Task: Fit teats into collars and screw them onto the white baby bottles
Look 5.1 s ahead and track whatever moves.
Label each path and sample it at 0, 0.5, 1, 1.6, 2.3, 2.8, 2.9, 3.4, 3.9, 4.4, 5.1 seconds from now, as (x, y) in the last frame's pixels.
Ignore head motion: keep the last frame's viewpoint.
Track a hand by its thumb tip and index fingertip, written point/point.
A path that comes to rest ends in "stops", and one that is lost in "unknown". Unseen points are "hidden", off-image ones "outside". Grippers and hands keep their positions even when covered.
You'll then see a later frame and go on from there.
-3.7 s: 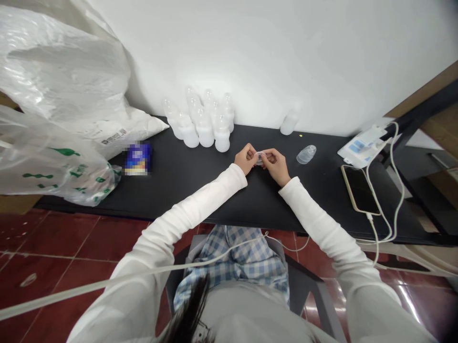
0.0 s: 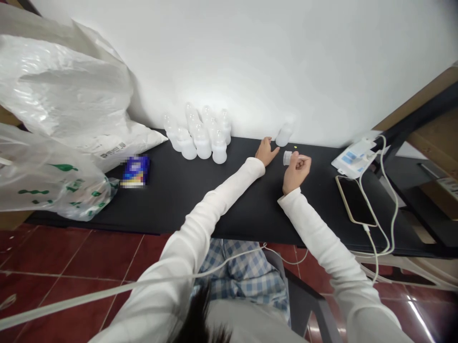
white baby bottle: (284, 135) (279, 143) (245, 168) (239, 164) (239, 166) (237, 165) (236, 165) (236, 167) (237, 174) (241, 182) (234, 165)
white collar with clear teat: (288, 158) (288, 158) (265, 165) (257, 166) (258, 169) (255, 169) (254, 169) (255, 168) (256, 176) (260, 183) (253, 163)
clear dome cap: (298, 169) (298, 169) (298, 169) (298, 169) (298, 169) (298, 169) (298, 169) (298, 169) (298, 169) (298, 169) (290, 165)
left hand: (278, 149)/(274, 140) (279, 153)/(274, 146) (238, 164)/(239, 160) (234, 155)/(231, 157) (235, 158)/(233, 157) (231, 155)/(230, 154) (230, 156)/(230, 153) (229, 165)/(233, 157) (231, 174)/(237, 164) (233, 191)/(241, 180) (229, 168)/(229, 157)
right hand: (296, 152)/(295, 159) (299, 153)/(297, 159) (271, 158)/(273, 161) (258, 170)/(263, 164) (263, 165)/(264, 158) (254, 174)/(255, 164) (255, 174)/(255, 165) (255, 177)/(254, 165) (256, 176)/(258, 178) (258, 174)/(256, 187) (295, 161)/(298, 152)

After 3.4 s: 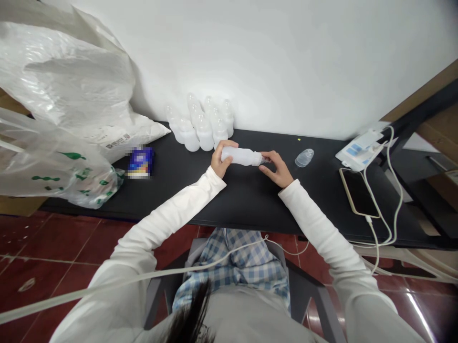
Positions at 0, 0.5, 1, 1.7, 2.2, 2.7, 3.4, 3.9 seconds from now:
white baby bottle: (239, 156) (241, 163) (244, 170) (237, 154) (236, 154) (239, 157) (253, 166) (247, 164)
white collar with clear teat: (258, 159) (259, 167) (263, 173) (256, 154) (255, 154) (258, 158) (268, 166) (263, 161)
clear dome cap: (301, 160) (301, 160) (301, 160) (293, 156) (287, 154) (270, 158) stops
left hand: (232, 156)/(236, 148) (234, 164)/(239, 155) (236, 181)/(244, 170) (232, 159)/(232, 148) (230, 156)/(230, 147) (233, 156)/(234, 148) (254, 173)/(250, 160) (247, 172)/(250, 155)
right hand: (258, 168)/(257, 156) (259, 167)/(261, 170) (261, 165)/(259, 178) (299, 153)/(302, 144) (287, 146)/(288, 145) (278, 150)/(274, 153) (275, 152)/(274, 164) (261, 163)/(266, 160)

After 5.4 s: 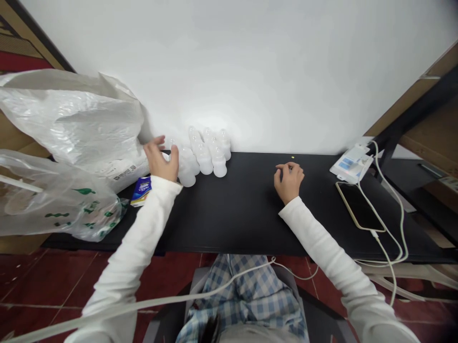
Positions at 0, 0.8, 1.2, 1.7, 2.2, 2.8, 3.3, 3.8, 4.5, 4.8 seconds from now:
clear dome cap: hidden (289, 173) (277, 170) (270, 172) (259, 183) (247, 180) (238, 178) (193, 172) (194, 159) (193, 155)
white baby bottle: (192, 164) (175, 112) (246, 175) (245, 178) (246, 183) (252, 187) (228, 186) (202, 182) (201, 174) (200, 173)
white collar ring: hidden hidden (253, 171) (253, 176) (254, 182) (243, 181) (234, 181) (197, 176) (198, 165) (196, 163)
clear silicone teat: hidden hidden (258, 167) (259, 175) hidden hidden (238, 178) (193, 171) (194, 159) (193, 156)
left hand: (176, 150)/(165, 139) (188, 116)/(171, 103) (256, 176)/(251, 158) (254, 181)/(250, 169) (250, 180)/(247, 176) (254, 182)/(252, 177) (236, 194)/(228, 178) (208, 188)/(191, 176) (210, 181)/(205, 182) (244, 177)/(244, 168)
right hand: (278, 171)/(277, 168) (286, 174)/(290, 167) (277, 169)/(281, 164) (272, 175)/(275, 167) (257, 188)/(259, 183) (259, 177)/(263, 185) (270, 172)/(262, 180) (264, 174)/(259, 183) (262, 174)/(259, 182) (255, 169)/(257, 161)

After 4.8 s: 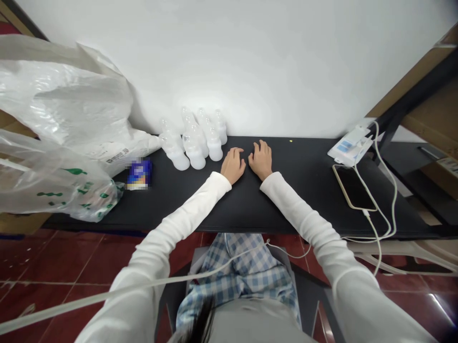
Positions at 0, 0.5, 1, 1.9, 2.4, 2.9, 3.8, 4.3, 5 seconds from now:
clear dome cap: (188, 137) (188, 137) (188, 137) (251, 162) (260, 155) (262, 152) (266, 147) (288, 144) (274, 149)
white baby bottle: (196, 157) (196, 157) (196, 157) (233, 165) (245, 155) (245, 156) (242, 150) (249, 147) (260, 134)
white collar ring: (192, 147) (192, 147) (192, 147) (244, 163) (255, 156) (261, 157) (261, 147) (281, 143) (265, 148)
clear silicone teat: (188, 138) (188, 138) (188, 138) (250, 162) hidden hidden hidden (287, 144) (272, 149)
left hand: (240, 161)/(241, 152) (242, 160)/(240, 151) (228, 163)/(230, 157) (232, 171)/(228, 156) (243, 159)/(248, 145) (248, 156)/(241, 152) (242, 148)/(238, 147) (252, 152)/(240, 148) (258, 153)/(260, 151)
right hand: (252, 154)/(254, 145) (252, 155)/(255, 147) (252, 156)/(255, 148) (264, 142)/(249, 149) (261, 141)/(258, 152) (270, 142)/(258, 153) (268, 138)/(261, 149) (297, 134)/(285, 141) (271, 142)/(272, 148)

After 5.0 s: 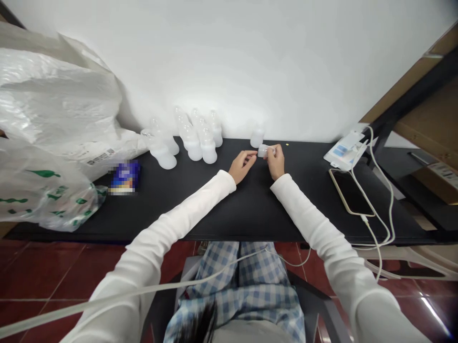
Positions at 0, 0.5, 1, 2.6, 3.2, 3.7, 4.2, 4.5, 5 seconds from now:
clear dome cap: (271, 152) (254, 159) (245, 160) (282, 157) stops
white collar ring: (262, 151) (247, 160) (240, 160) (242, 161) (248, 163) (248, 162) (254, 153) stops
clear silicone teat: (268, 152) hidden hidden (245, 161) (270, 146) (272, 149) stops
white baby bottle: (208, 152) (208, 152) (208, 152) (208, 152) (208, 152) (208, 152) (208, 152) (212, 149) (237, 160)
white collar with clear teat: (206, 139) (206, 139) (206, 139) (206, 139) (206, 139) (206, 139) (206, 139) (211, 139) (253, 156)
clear dome cap: (205, 131) (205, 131) (205, 131) (205, 131) (205, 131) (205, 131) (205, 131) (210, 129) (261, 156)
left hand: (254, 156)/(256, 154) (246, 156)/(242, 161) (241, 153)/(234, 158) (240, 152)/(243, 159) (250, 158)/(241, 157) (247, 165)/(247, 158) (215, 148)/(193, 137) (219, 157)/(202, 144) (235, 165)/(237, 152)
right hand: (268, 145)/(268, 151) (250, 150)/(259, 163) (248, 163)/(240, 162) (243, 160)/(247, 161) (271, 146)/(269, 138) (253, 161)/(249, 162) (258, 158)/(254, 154) (258, 155)/(253, 151) (271, 146)/(255, 148)

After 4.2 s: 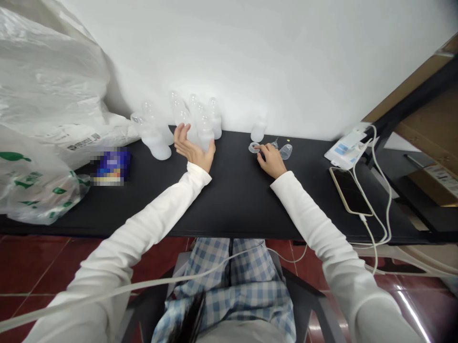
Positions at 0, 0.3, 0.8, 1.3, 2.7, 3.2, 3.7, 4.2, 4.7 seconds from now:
white baby bottle: (206, 141) (211, 141) (237, 153) (241, 161) (234, 148) (235, 140) (252, 127) stops
white collar with clear teat: (205, 130) (210, 130) (254, 151) (259, 161) (287, 148) (279, 151) (277, 150) (265, 153) (252, 160)
clear dome cap: (203, 119) (209, 120) (262, 151) hidden (294, 146) (283, 151) (281, 151) (275, 153) (261, 160)
left hand: (214, 140)/(190, 126) (217, 150)/(200, 135) (234, 160)/(236, 146) (244, 167)/(239, 154) (227, 141)/(233, 148) (238, 150)/(232, 141) (250, 137)/(246, 132) (262, 159)/(261, 159) (254, 154)/(248, 160)
right hand: (258, 154)/(254, 149) (258, 150)/(253, 145) (273, 141)/(255, 143) (266, 142)/(256, 159) (293, 136)/(290, 140) (276, 145)/(275, 150) (275, 146)/(274, 150) (273, 141)/(275, 150) (251, 155)/(257, 157)

